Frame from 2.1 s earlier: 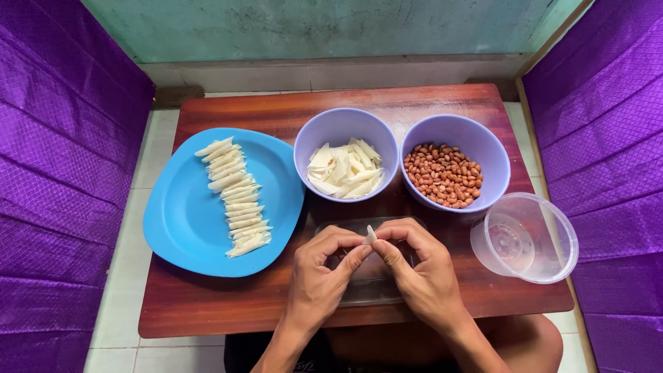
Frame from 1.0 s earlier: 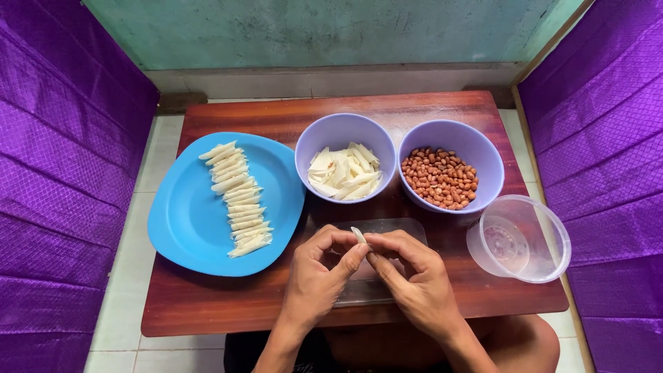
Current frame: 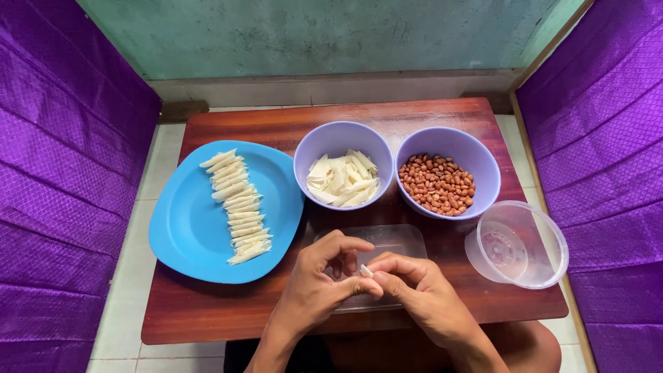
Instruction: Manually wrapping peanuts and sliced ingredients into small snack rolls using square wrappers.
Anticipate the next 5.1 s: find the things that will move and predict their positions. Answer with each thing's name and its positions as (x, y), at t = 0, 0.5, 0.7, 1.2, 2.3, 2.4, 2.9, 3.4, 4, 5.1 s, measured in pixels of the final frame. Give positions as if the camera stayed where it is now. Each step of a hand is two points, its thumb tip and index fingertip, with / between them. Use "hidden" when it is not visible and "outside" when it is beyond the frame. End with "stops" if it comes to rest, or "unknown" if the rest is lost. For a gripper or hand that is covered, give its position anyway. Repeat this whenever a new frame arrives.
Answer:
small white rolled snack wrapper: (366, 270) (363, 268) (372, 267) (366, 274) (374, 259) (375, 260) (367, 258) (363, 278) (359, 268) (365, 280)
left hand: (382, 286)/(373, 252) (373, 277)/(374, 261) (367, 273)/(370, 266) (370, 284)/(372, 262) (379, 281)/(375, 254) (375, 284)/(375, 256) (370, 268)/(369, 247) (372, 285)/(373, 274) (364, 274)/(366, 264) (376, 293)/(376, 273)
right hand: (373, 273)/(366, 289) (377, 270)/(372, 270) (377, 271)/(377, 270) (376, 276)/(384, 268) (381, 262)/(391, 232) (382, 262)/(392, 228) (376, 263)/(386, 226) (373, 276)/(376, 237) (371, 276)/(365, 270) (374, 285)/(369, 290)

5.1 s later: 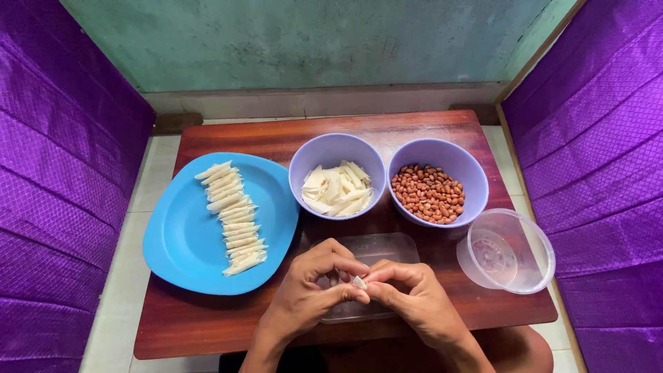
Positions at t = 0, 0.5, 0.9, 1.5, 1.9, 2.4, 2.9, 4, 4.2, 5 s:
small white rolled snack wrapper: (358, 282) (357, 283) (362, 287) (357, 289) (356, 292) (295, 281) (222, 204) (222, 200) (224, 197) hidden
left hand: (369, 294)/(368, 275) (366, 295)/(363, 283) (367, 296)/(362, 293) (365, 296)/(347, 280) (367, 309)/(365, 291) (290, 288)/(291, 280) (208, 210)/(210, 197) (207, 209)/(211, 191) (194, 202)/(202, 182) (358, 187)/(367, 180)
right hand: (367, 287)/(362, 292) (365, 286)/(363, 296) (365, 292)/(368, 292) (365, 296)/(355, 294) (363, 298)/(361, 301) (299, 285)/(298, 285) (232, 201)/(245, 209) (237, 199)/(245, 204) (241, 207)/(245, 215) (387, 187)/(383, 180)

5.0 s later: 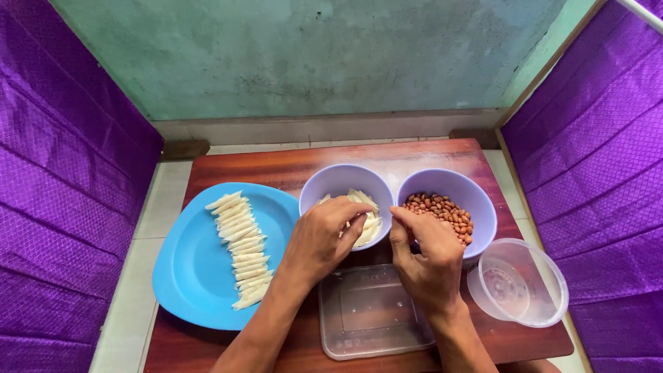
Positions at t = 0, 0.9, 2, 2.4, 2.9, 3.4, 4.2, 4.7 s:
thin white square wrapper: hidden hidden hidden hidden hidden (347, 209) (345, 214) (348, 225)
left hand: (364, 218)/(372, 210) (364, 227)/(369, 222) (358, 222)/(357, 227) (361, 224)/(336, 254) (327, 200)/(331, 238) (325, 190)/(337, 179) (350, 215)/(354, 202) (348, 217)/(345, 213)
right hand: (394, 219)/(390, 212) (397, 228)/(394, 218) (416, 229)/(417, 261) (393, 233)/(391, 223) (368, 227)/(368, 228) (357, 208)/(344, 200) (356, 213)/(352, 210) (355, 216)/(356, 211)

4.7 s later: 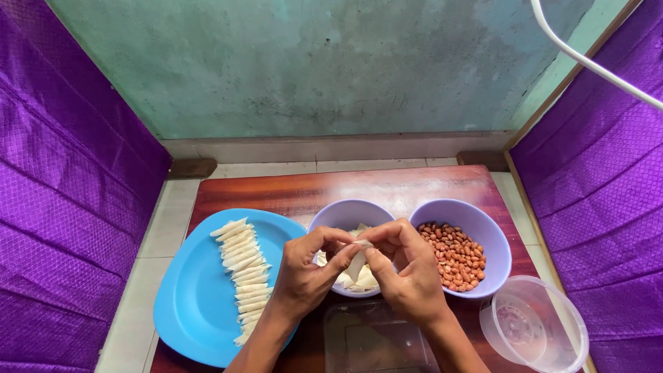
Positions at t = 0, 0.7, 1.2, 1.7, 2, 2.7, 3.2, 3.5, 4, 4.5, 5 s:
thin white square wrapper: (357, 258) (357, 251) (350, 248) (355, 240) (356, 248) (358, 248) (360, 253) (354, 246) stops
left hand: (357, 249)/(355, 245) (352, 245)/(351, 246) (341, 241)/(348, 234) (346, 244)/(347, 221) (346, 245)/(342, 214) (346, 251)/(348, 254) (340, 255)/(350, 255) (348, 250)/(354, 225) (347, 244)/(356, 235) stops
right hand: (364, 248)/(366, 243) (366, 240)/(362, 232) (364, 244)/(361, 235) (364, 247)/(365, 226) (370, 247)/(360, 243) (371, 250)/(358, 264) (372, 247)/(359, 254) (370, 247)/(359, 260) (360, 245)/(357, 237) stops

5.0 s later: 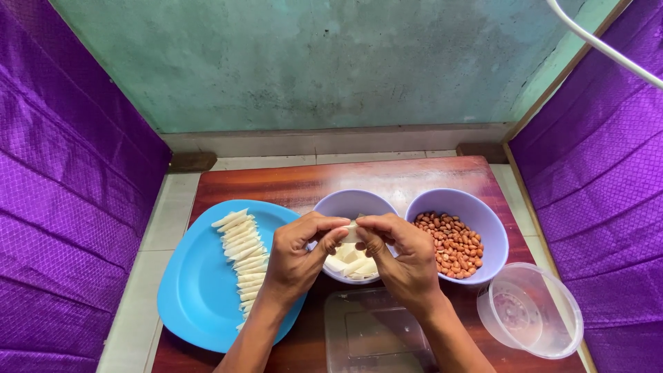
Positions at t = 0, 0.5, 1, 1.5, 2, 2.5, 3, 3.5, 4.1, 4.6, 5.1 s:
left hand: (344, 232)/(350, 224) (342, 231)/(346, 221) (343, 231)/(348, 227) (335, 224)/(335, 201) (346, 234)/(338, 201) (344, 232)/(338, 199) (347, 234)/(343, 214) (346, 230)/(341, 231) (352, 235)/(353, 231) (345, 232)/(345, 230) (346, 232)/(347, 227)
right hand: (360, 234)/(356, 223) (359, 234)/(355, 221) (359, 235)/(354, 224) (355, 233)/(356, 224) (364, 224)/(363, 209) (366, 227)/(370, 203) (363, 228)/(365, 205) (359, 234)/(362, 209) (359, 231)/(356, 226) stops

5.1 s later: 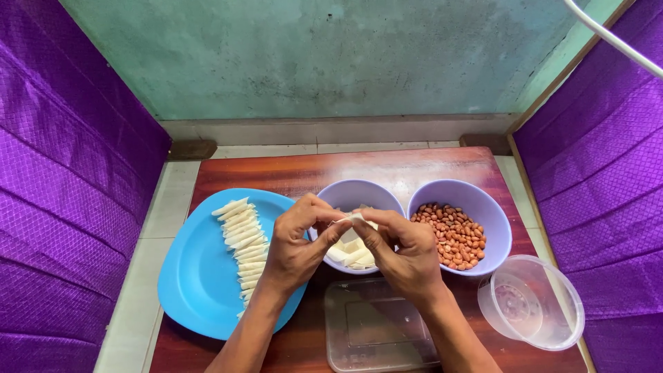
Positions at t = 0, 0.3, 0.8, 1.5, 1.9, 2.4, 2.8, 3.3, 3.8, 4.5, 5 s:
left hand: (349, 222)/(350, 217) (323, 212)/(344, 196) (347, 220)/(351, 212) (345, 216)/(351, 212) (352, 221)/(356, 211) (351, 221)/(354, 210) (342, 217)/(348, 207) (346, 218)/(350, 211) (335, 219)/(345, 200) stops
right hand: (357, 229)/(356, 216) (374, 226)/(358, 226) (365, 221)/(364, 206) (364, 221)/(361, 212) (363, 221)/(359, 212) (365, 216)/(364, 208) (363, 222)/(359, 212) (359, 219)/(359, 208) (367, 226)/(363, 217) (365, 226)/(368, 202) (364, 224)/(368, 202)

